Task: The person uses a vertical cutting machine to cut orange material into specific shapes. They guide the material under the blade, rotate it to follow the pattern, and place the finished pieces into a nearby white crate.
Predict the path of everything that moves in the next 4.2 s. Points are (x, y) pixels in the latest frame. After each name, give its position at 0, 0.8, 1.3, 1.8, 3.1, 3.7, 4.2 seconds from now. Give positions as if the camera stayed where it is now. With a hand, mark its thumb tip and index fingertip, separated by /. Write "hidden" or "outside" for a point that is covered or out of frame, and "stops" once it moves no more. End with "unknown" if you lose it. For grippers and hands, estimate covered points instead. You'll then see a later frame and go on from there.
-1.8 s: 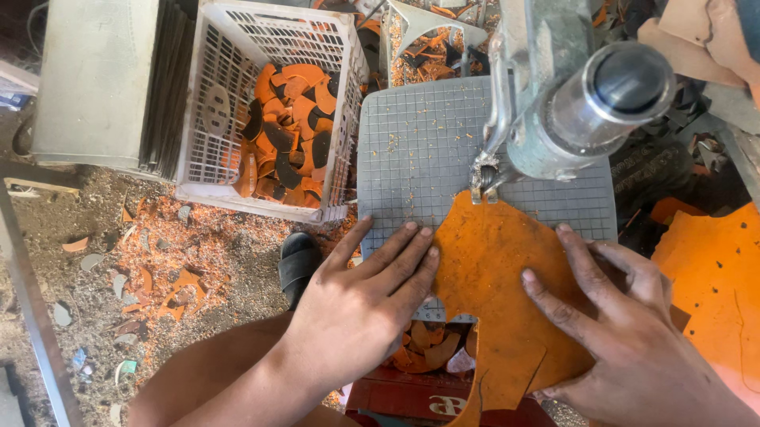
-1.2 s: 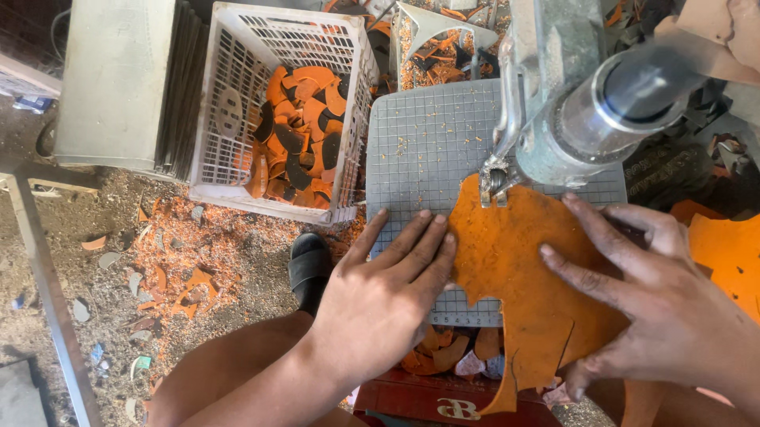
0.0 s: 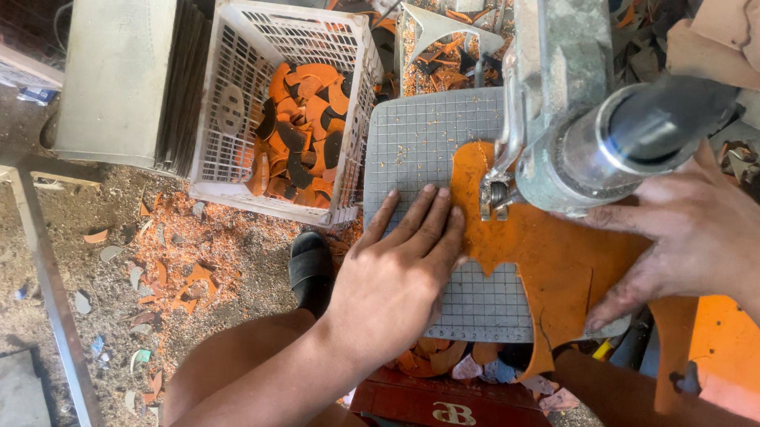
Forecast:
orange sheet with cut edges: (556, 247) (544, 220) (505, 170) (482, 139) (427, 139) (421, 119) (412, 109)
left hand: (455, 253)/(453, 212) (445, 258)/(449, 219) (437, 254)/(447, 217) (426, 259)/(438, 217) (456, 256)/(433, 229) (454, 232)/(436, 208) (453, 216)/(436, 194)
right hand: (615, 336)/(574, 219) (536, 265)/(554, 190) (542, 220)/(563, 213) (558, 180)/(559, 171) (530, 256)/(527, 231) (543, 223)/(524, 209) (545, 197)/(527, 194)

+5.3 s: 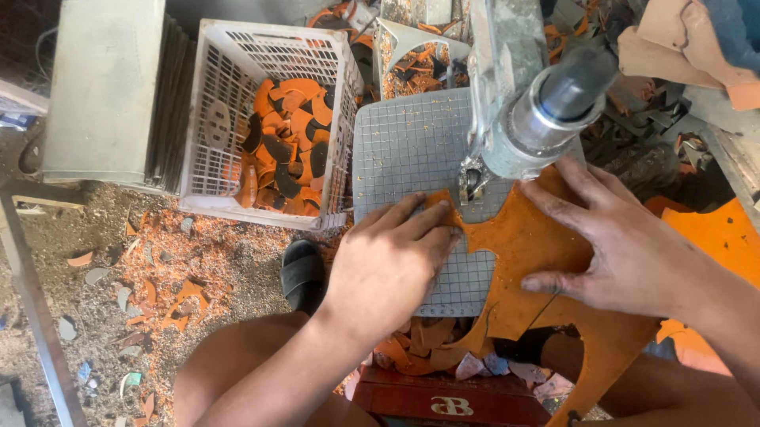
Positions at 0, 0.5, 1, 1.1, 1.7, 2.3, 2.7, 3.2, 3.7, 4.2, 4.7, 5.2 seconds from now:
orange sheet with cut edges: (549, 255) (546, 230) (542, 227) (539, 226) (525, 242) (522, 239) (524, 256) (508, 247) (454, 280) (448, 260) (451, 251) (449, 232)
left hand: (446, 247)/(443, 236) (444, 230)/(435, 223) (438, 225)/(427, 219) (434, 224)/(426, 218) (426, 196)/(422, 189) (433, 238)/(420, 229) (452, 301)/(437, 257) (423, 263)/(420, 225) (450, 397)/(419, 272) (450, 350)/(411, 257) (453, 337)/(413, 249) (446, 314)/(415, 225)
right hand: (522, 288)/(515, 184) (553, 316)/(508, 204) (555, 305)/(506, 202) (559, 300)/(507, 201) (500, 312)/(504, 194) (450, 311)/(512, 214) (536, 354)/(525, 272) (500, 348)/(507, 259) (527, 370)/(505, 312) (524, 319)/(497, 273) (520, 303)/(497, 263) (523, 281)/(495, 245)

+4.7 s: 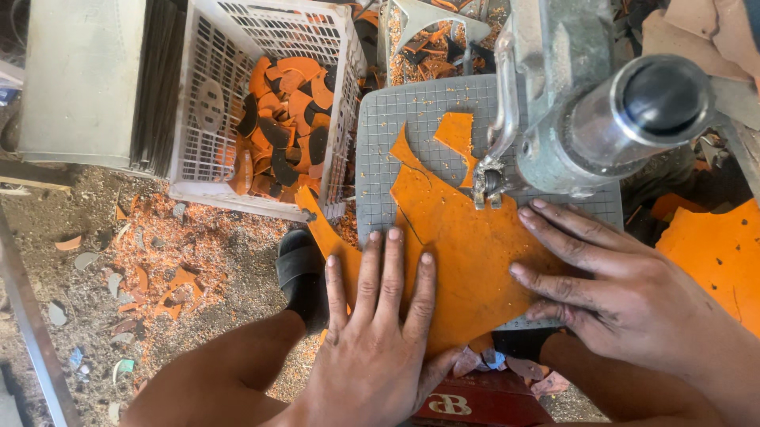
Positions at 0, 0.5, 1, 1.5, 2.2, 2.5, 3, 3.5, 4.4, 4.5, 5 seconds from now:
orange sheet with cut edges: (463, 259) (462, 238) (452, 216) (450, 184) (450, 146) (458, 129) (458, 109) (486, 86) (563, 203) (563, 208) (569, 213)
left hand: (464, 353)/(422, 256) (457, 327)/(426, 230) (446, 305)/(426, 205) (425, 269)/(428, 170) (420, 228)/(433, 137) (413, 190)/(420, 93) (460, 193)/(438, 168) (466, 162)/(459, 130) (463, 247)/(447, 235) (470, 261)/(455, 244) (467, 257)/(461, 243)
right hand: (535, 316)/(514, 273) (539, 292)/(512, 253) (522, 282)/(511, 236) (506, 263)/(514, 226) (490, 237)/(515, 204) (495, 240)/(522, 207) (568, 192)/(550, 180) (574, 203)/(564, 181) (521, 254)/(532, 193) (521, 249)/(540, 203) (507, 251)/(526, 204)

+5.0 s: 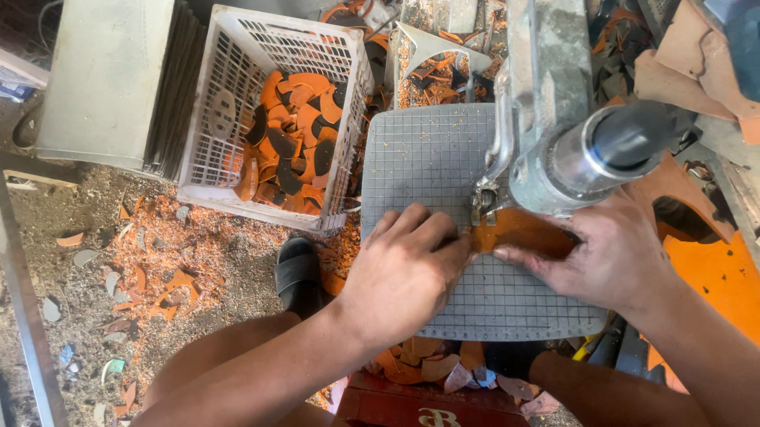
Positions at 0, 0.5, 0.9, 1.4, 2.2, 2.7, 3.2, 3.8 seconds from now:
orange sheet with cut edges: (564, 225) (566, 218) (575, 214) (625, 188) (631, 227) (639, 188) (590, 174) (488, 101)
left hand: (467, 262)/(462, 249) (458, 242)/(458, 231) (448, 234)/(461, 217) (436, 240)/(465, 208) (434, 158)/(426, 145) (512, 381)/(501, 335) (424, 165)/(459, 134) (413, 137)/(472, 105)
right hand: (505, 259)/(524, 216) (506, 246)/(528, 213) (513, 242)/(527, 201) (507, 231)/(528, 209) (585, 234)/(551, 241) (621, 219)/(564, 187) (648, 102)/(617, 97) (665, 23)/(602, 63)

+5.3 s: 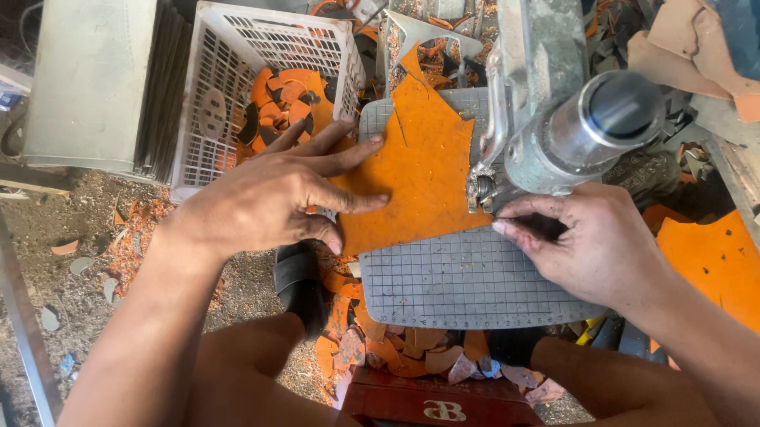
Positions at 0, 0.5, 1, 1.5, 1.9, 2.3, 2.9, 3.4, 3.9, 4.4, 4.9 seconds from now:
orange sheet with cut edges: (410, 172) (406, 169) (402, 194) (400, 207) (406, 222) (416, 238) (414, 217) (429, 282) (470, 306) (474, 302) (478, 296)
left hand: (340, 254)/(386, 206) (342, 254)/(382, 205) (358, 295)/(389, 242) (374, 310)/(390, 254) (412, 333)/(412, 262) (448, 346)/(432, 275) (455, 313)/(438, 244) (456, 424)/(448, 368) (387, 381)/(408, 316) outside/(415, 298) (411, 416)/(418, 291)
right hand: (501, 231)/(503, 215) (504, 222)/(511, 208) (508, 201)/(517, 186) (517, 190)/(519, 187) (521, 181)/(519, 178) (521, 176)/(512, 172) (537, 175)/(529, 171) (467, 356)/(466, 290) (483, 373)/(486, 296) (478, 375)/(489, 294) (478, 364)/(489, 284)

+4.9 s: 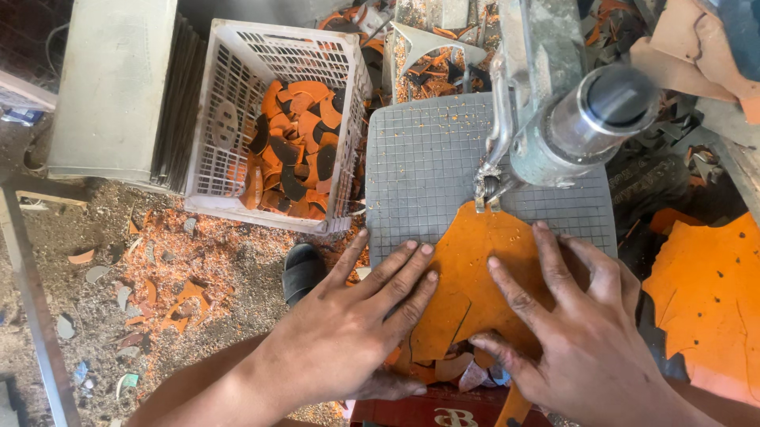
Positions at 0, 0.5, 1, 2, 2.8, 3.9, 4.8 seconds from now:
orange sheet with cut edges: (484, 279) (489, 268) (498, 256) (504, 230) (510, 203) (488, 171) (455, 157)
left hand: (422, 395)/(427, 273) (435, 385)/(434, 269) (455, 363)/(442, 259) (485, 335)/(454, 225) (528, 301)/(463, 207) (418, 219)/(434, 199) (393, 207)/(427, 201)
right hand: (487, 347)/(495, 268) (493, 332)/(497, 249) (504, 321)/(507, 232) (515, 282)/(533, 190) (530, 237)/(535, 172) (495, 264)/(502, 229) (549, 217)/(530, 205)

